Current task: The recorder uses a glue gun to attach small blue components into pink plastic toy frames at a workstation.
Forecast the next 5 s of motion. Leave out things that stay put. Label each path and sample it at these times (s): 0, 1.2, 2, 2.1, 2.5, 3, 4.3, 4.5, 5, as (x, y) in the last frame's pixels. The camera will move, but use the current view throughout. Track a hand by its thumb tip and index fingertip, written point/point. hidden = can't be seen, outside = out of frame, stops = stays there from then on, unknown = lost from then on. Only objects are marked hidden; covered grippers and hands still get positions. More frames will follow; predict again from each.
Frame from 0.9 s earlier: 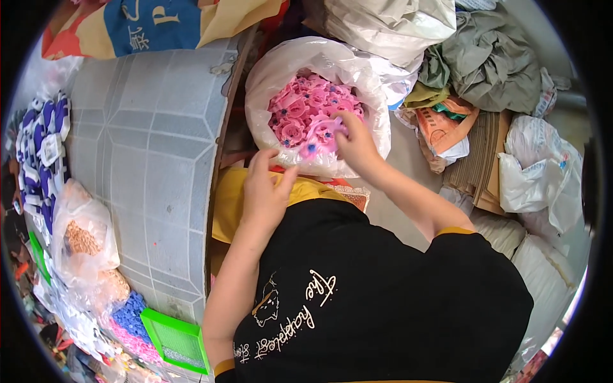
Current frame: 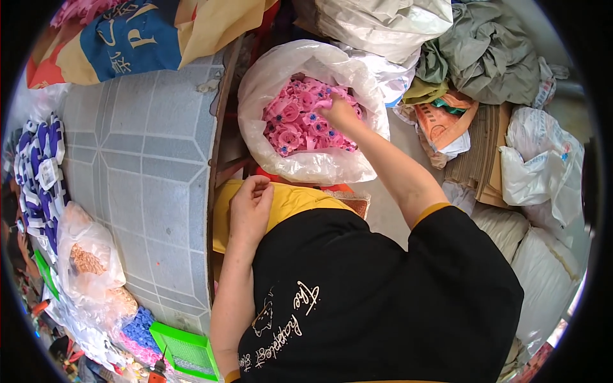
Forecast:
left hand: (269, 187)/(266, 181) (249, 154)/(238, 142) (259, 133)/(247, 128) (284, 138)/(282, 126) (265, 114)/(259, 94) (290, 170)/(289, 170) (293, 171)/(295, 172) (292, 174)/(294, 174) (294, 178)/(295, 173)
right hand: (320, 113)/(331, 98) (404, 67)/(408, 64) (309, 34)/(307, 16) (317, 61)/(315, 44) (348, 166)/(355, 159) (341, 88)/(339, 86) (325, 132)/(310, 107) (324, 136)/(307, 110) (296, 138)/(286, 115)

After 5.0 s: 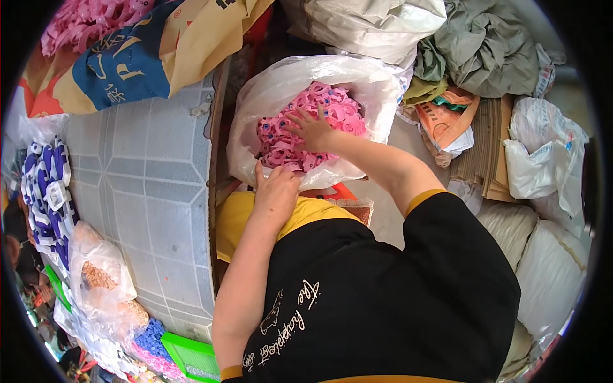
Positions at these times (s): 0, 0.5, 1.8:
left hand: (295, 190)/(296, 185) (296, 191)/(299, 191) (287, 203)/(288, 200)
right hand: (297, 148)/(286, 126) (364, 160)/(377, 154) (336, 158)/(330, 145)

